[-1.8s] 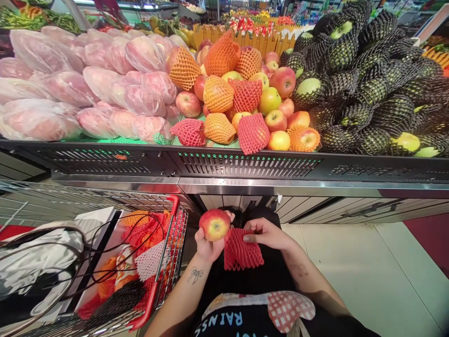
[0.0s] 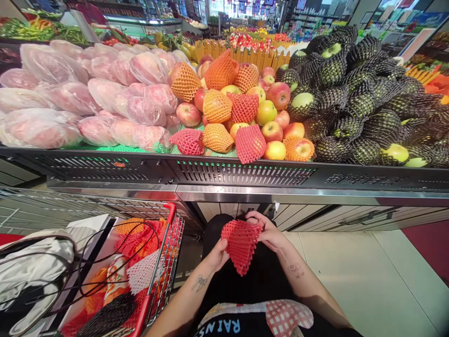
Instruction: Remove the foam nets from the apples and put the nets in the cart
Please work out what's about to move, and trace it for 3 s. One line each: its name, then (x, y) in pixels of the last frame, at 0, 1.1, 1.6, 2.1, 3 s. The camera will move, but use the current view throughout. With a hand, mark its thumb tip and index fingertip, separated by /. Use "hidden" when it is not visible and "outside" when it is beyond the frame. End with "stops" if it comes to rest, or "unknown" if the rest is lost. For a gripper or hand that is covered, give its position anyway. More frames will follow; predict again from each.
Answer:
red-yellow apple: (239, 238) (249, 247) (245, 243) (249, 241) (239, 247)
red foam net: (241, 243) (252, 250) (246, 244) (251, 242) (238, 242)
left hand: (225, 241)/(239, 234) (235, 250)/(242, 237) (231, 240)/(243, 230) (241, 239)/(248, 232) (231, 218)/(231, 227)
right hand: (253, 242)/(246, 219) (257, 227)/(255, 230) (247, 220)/(242, 224) (252, 249)/(247, 225) (247, 263)/(243, 227)

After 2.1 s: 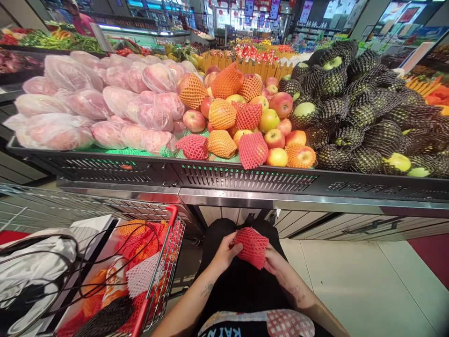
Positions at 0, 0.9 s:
red-yellow apple: (250, 246) (239, 252)
red foam net: (251, 247) (239, 248)
left hand: (241, 244)/(249, 237) (232, 222)/(232, 231)
right hand: (252, 254)/(248, 230) (247, 269)/(244, 232)

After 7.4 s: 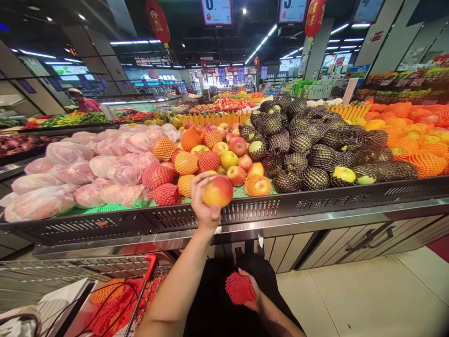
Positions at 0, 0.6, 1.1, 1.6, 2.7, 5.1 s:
yellow apple with red blush: (217, 192) (215, 270) (220, 270) (218, 281) (219, 287) (224, 131)
red foam net: (240, 287) (239, 291) (226, 289) (228, 294) (221, 287) (226, 128)
left hand: (220, 210)/(215, 184) (214, 272)/(220, 266) (226, 277)/(221, 261) (226, 289)/(222, 270) unknown
right hand: (240, 269)/(233, 286) (235, 277)/(235, 279) (232, 276)/(232, 274) (231, 276)/(233, 273) (232, 272)/(226, 274) unknown

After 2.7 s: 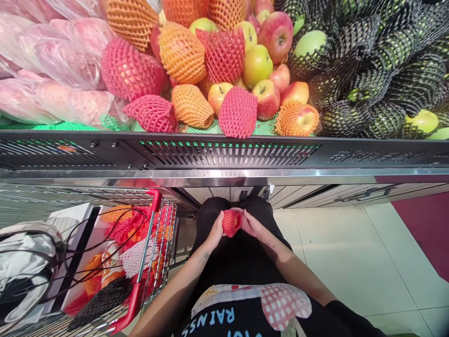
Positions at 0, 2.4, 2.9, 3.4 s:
yellow apple with red blush: (230, 223) outside outside outside
red foam net: (232, 223) outside outside outside

